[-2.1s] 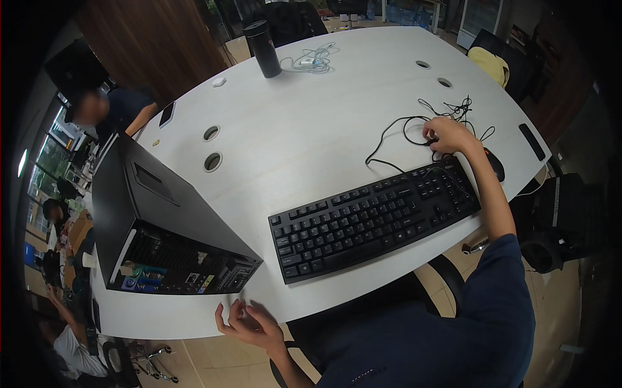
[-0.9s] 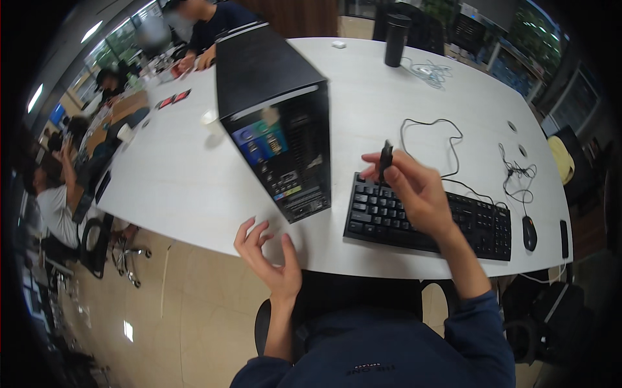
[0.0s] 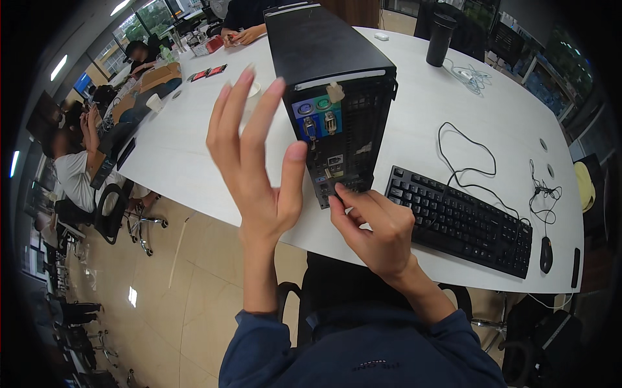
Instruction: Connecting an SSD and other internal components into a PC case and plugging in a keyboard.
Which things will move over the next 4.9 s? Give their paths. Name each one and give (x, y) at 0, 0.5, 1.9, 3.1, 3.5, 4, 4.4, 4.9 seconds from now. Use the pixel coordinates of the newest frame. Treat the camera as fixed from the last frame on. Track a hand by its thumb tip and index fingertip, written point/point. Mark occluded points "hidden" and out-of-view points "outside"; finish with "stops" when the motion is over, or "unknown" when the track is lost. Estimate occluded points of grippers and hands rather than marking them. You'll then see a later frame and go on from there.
black mouse USB cable plug: hidden hidden hidden hidden (526, 143) (458, 174) (440, 171) (419, 151)
left hand: (298, 138)/(273, 89) (320, 120)/(295, 70) (310, 123)/(291, 68) (264, 120)/(248, 75) (275, 117)/(256, 70) (455, 244)/(453, 213) (460, 207)/(457, 190) (443, 205)/(440, 179)
right hand: (337, 204)/(341, 190) (334, 199)/(335, 186) (333, 180)/(323, 184) (524, 200)/(529, 202) (547, 150)/(539, 156) (502, 179)/(492, 185) (457, 234)/(459, 226) (496, 214)/(496, 205)

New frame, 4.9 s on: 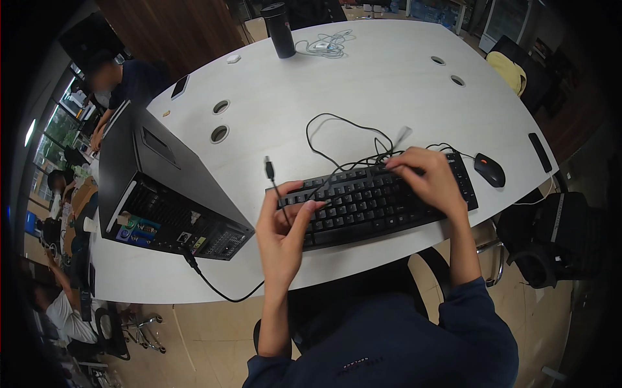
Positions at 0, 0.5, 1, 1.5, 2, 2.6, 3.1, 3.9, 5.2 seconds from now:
black mouse USB cable plug: (269, 168) (258, 186) (319, 151) (336, 144) (331, 137) (396, 146) (395, 146) (377, 149) (512, 77)
left hand: (314, 206)/(300, 183) (285, 230)/(268, 200) (354, 188)/(332, 157) (377, 155)/(357, 140) (384, 158)/(358, 143) (398, 163)/(405, 165) (401, 159)/(401, 182) (390, 161)/(395, 172) (367, 182)/(371, 203)
right hand: (398, 170)/(394, 161) (416, 115)/(408, 121) (398, 145)/(388, 142) (403, 166)/(403, 143) (435, 120)/(424, 119) (414, 152)/(425, 85) (405, 157)/(407, 127) (399, 174)/(402, 170) (523, 85)/(518, 83)

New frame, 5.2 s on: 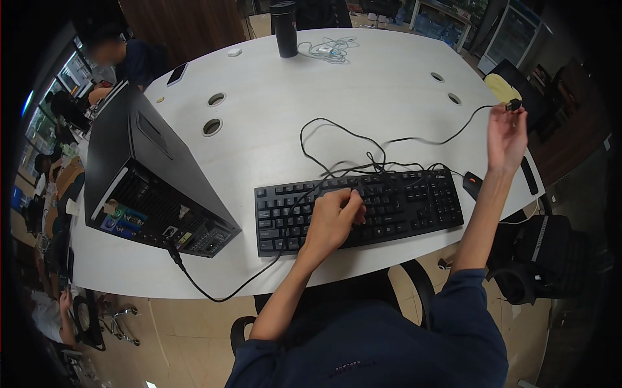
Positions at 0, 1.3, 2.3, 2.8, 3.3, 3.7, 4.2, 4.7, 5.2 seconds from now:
black mouse USB cable plug: (513, 105) (240, 241) (240, 260) (216, 242) (188, 244) (192, 246) (190, 242) (179, 247) (179, 247)
left hand: (359, 191)/(361, 212) (242, 252)/(249, 237) (227, 325)/(209, 299) outside (170, 350)/(128, 331) (131, 229)/(91, 206) (129, 226)/(90, 202) (187, 294)/(139, 294) (271, 279)/(263, 267)
right hand: (522, 112)/(517, 109) (283, 257)/(269, 246) (251, 261)/(236, 254) (231, 258)/(224, 253) (202, 261)/(203, 264) (199, 254)/(204, 257) (194, 250)/(200, 257) (273, 315)/(248, 297) (373, 259)/(380, 209)

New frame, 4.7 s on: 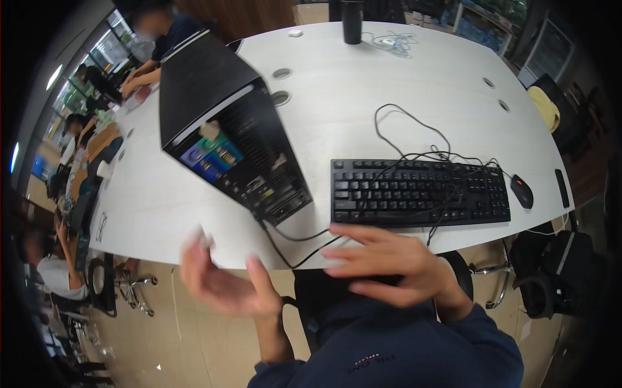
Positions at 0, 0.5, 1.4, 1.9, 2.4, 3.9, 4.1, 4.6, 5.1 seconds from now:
left hand: (257, 255)/(201, 250) (338, 251)/(332, 238) (359, 192)/(359, 173) (350, 189)/(341, 171) (359, 227)/(344, 200) (387, 242)/(383, 212) (386, 243)/(383, 210) (393, 243)/(391, 208) (391, 238)/(391, 206)
right hand: (358, 282)/(340, 259) (438, 240)/(450, 192) (404, 141)/(400, 133) (466, 175)/(458, 167) (450, 209)/(453, 196) (404, 230)/(401, 209) (409, 230)/(408, 210) (415, 228)/(411, 211) (408, 226)/(410, 202)

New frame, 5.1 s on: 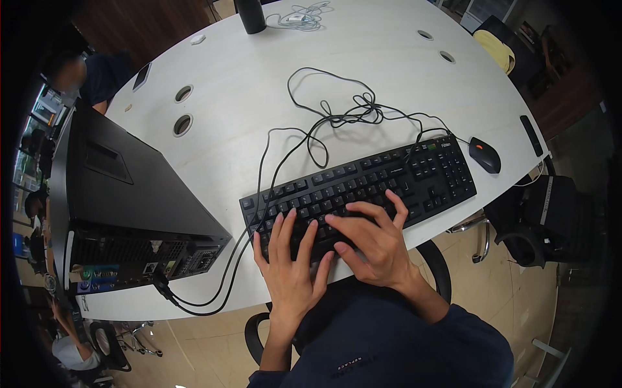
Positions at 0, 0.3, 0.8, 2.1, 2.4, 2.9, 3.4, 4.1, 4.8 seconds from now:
left hand: (326, 256)/(314, 225) (321, 259)/(313, 236) (318, 263)/(307, 235) (299, 270)/(300, 257) (273, 280)/(273, 269) (261, 267)/(234, 254) (262, 267)/(230, 255) (286, 276)/(278, 265) (295, 274)/(289, 257)
right hand: (337, 245)/(332, 219) (352, 230)/(347, 212) (365, 230)/(362, 213) (416, 180)/(417, 161) (316, 265)/(310, 256) (287, 261)/(280, 245) (266, 264)/(259, 231) (326, 265)/(318, 256) (323, 256)/(313, 243)

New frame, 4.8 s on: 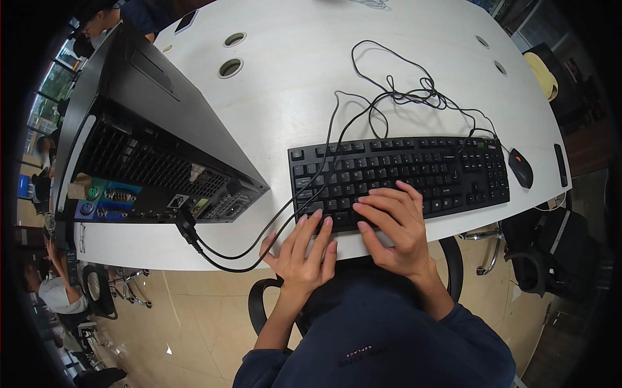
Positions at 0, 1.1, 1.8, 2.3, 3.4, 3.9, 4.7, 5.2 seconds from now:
black mouse USB cable plug: (187, 218) (187, 218) (187, 218) (187, 218) (187, 218) (202, 239) (206, 355) (311, 326)
left hand: (329, 241)/(326, 221) (333, 237)/(327, 219) (331, 239)/(329, 238) (338, 244)/(331, 231) (276, 266)/(259, 268) (202, 236)/(172, 221) (217, 233)/(188, 202) (335, 311)/(338, 301)
right hand: (365, 225)/(360, 210) (349, 227)/(342, 212) (374, 238)/(373, 220) (383, 214)/(382, 183) (353, 279)/(340, 274) (233, 223)/(239, 221) (249, 350)/(262, 345) (336, 296)/(338, 282)

